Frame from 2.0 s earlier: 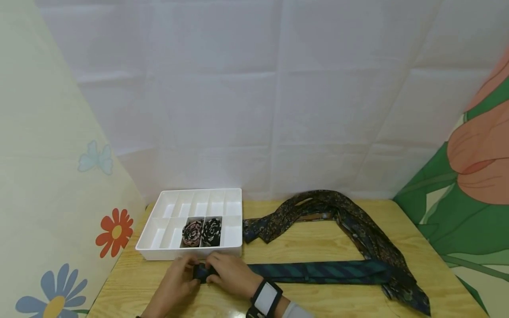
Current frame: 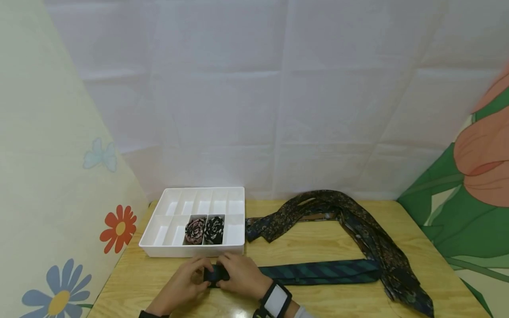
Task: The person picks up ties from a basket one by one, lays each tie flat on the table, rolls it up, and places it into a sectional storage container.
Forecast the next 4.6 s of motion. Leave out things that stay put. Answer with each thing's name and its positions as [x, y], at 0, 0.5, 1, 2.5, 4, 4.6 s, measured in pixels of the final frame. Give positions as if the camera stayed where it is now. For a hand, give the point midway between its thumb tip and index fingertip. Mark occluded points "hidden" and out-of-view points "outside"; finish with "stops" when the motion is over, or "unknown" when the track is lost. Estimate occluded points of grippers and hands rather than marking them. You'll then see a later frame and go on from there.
green and navy striped tie: [293, 274] [291, 275] [290, 275] [287, 278] stops
left hand: [222, 279] [224, 281] [227, 277] [231, 278] [239, 283] [242, 286]
right hand: [225, 277] [225, 277] [226, 277] [231, 279] [239, 284] [240, 287]

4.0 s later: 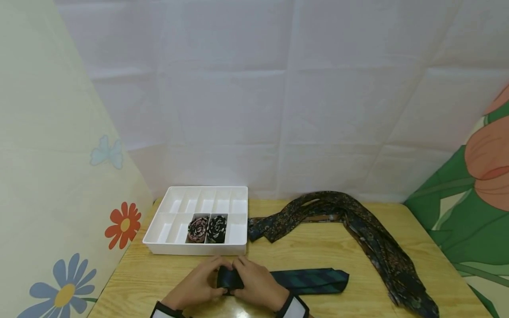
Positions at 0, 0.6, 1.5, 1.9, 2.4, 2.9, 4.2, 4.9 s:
green and navy striped tie: [286, 281] [285, 281] [286, 282] [286, 282] [287, 282] [290, 283] [247, 286] [250, 287]
left hand: [240, 283] [243, 286] [246, 284] [248, 284] [251, 286] [254, 287] [258, 290] [261, 290]
right hand: [240, 284] [241, 286] [245, 285] [246, 285] [248, 286] [253, 288] [255, 291] [258, 292]

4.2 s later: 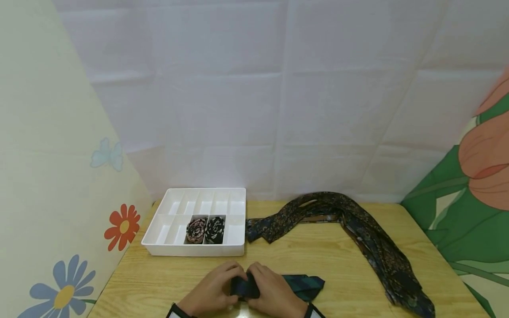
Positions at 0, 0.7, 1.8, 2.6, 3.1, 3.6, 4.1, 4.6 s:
green and navy striped tie: [245, 286] [248, 287] [253, 284] [255, 284] [256, 283] stops
left hand: [255, 290] [259, 290] [261, 285] [263, 286] [266, 285] stops
right hand: [253, 291] [256, 292] [261, 287] [264, 287] stops

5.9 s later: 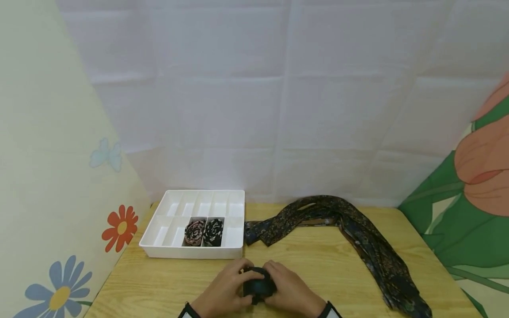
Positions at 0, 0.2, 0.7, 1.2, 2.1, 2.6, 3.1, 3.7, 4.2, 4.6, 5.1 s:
green and navy striped tie: [258, 284] [258, 284] [261, 284] [260, 282] [254, 273] [249, 265] [227, 237] [230, 223] [232, 225] [231, 227] [233, 231]
left hand: [269, 287] [271, 288] [263, 270] [265, 271] [265, 268] [261, 265] [237, 237] [239, 224] [241, 227] stops
right hand: [269, 288] [268, 288] [273, 291] [267, 283] [265, 272] [261, 263] [258, 238] [251, 239] stops

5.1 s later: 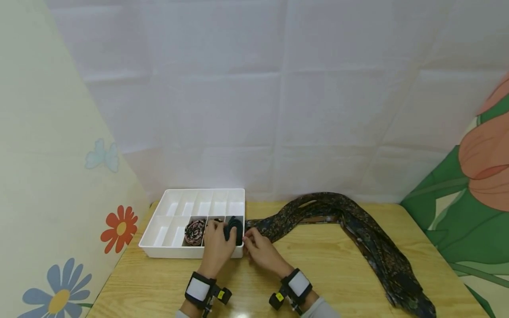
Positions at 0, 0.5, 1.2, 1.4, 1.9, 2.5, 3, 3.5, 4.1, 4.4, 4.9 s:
dark brown floral tie: [342, 202] [342, 203] [336, 205] [328, 208] [315, 228] [295, 245] [288, 252] [284, 256] [281, 260] [278, 261] [277, 272]
left hand: [242, 229] [239, 233] [262, 258] [267, 262] [246, 262] [206, 255] [193, 251] [188, 250] [181, 252] [175, 252] [170, 252]
right hand: [253, 239] [263, 242] [273, 255] [266, 261] [293, 247] [316, 244] [327, 247] [341, 251] [366, 257] [376, 260] [386, 268]

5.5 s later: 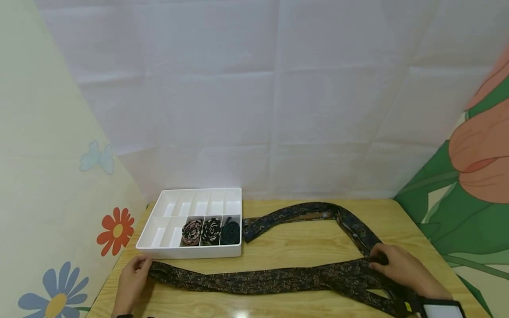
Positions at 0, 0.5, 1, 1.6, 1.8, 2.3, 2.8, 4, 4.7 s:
dark brown floral tie: [273, 280] [272, 279] [272, 279] [272, 278] [272, 278] [273, 277] [274, 278] [289, 273] [291, 275]
left hand: [161, 259] [159, 262] [158, 261] [159, 261] [156, 262] [157, 266] [162, 268] [174, 267] [188, 266]
right hand: [378, 264] [372, 286] [372, 282] [373, 270] [373, 270] [371, 266] [308, 275] [260, 286] [248, 292]

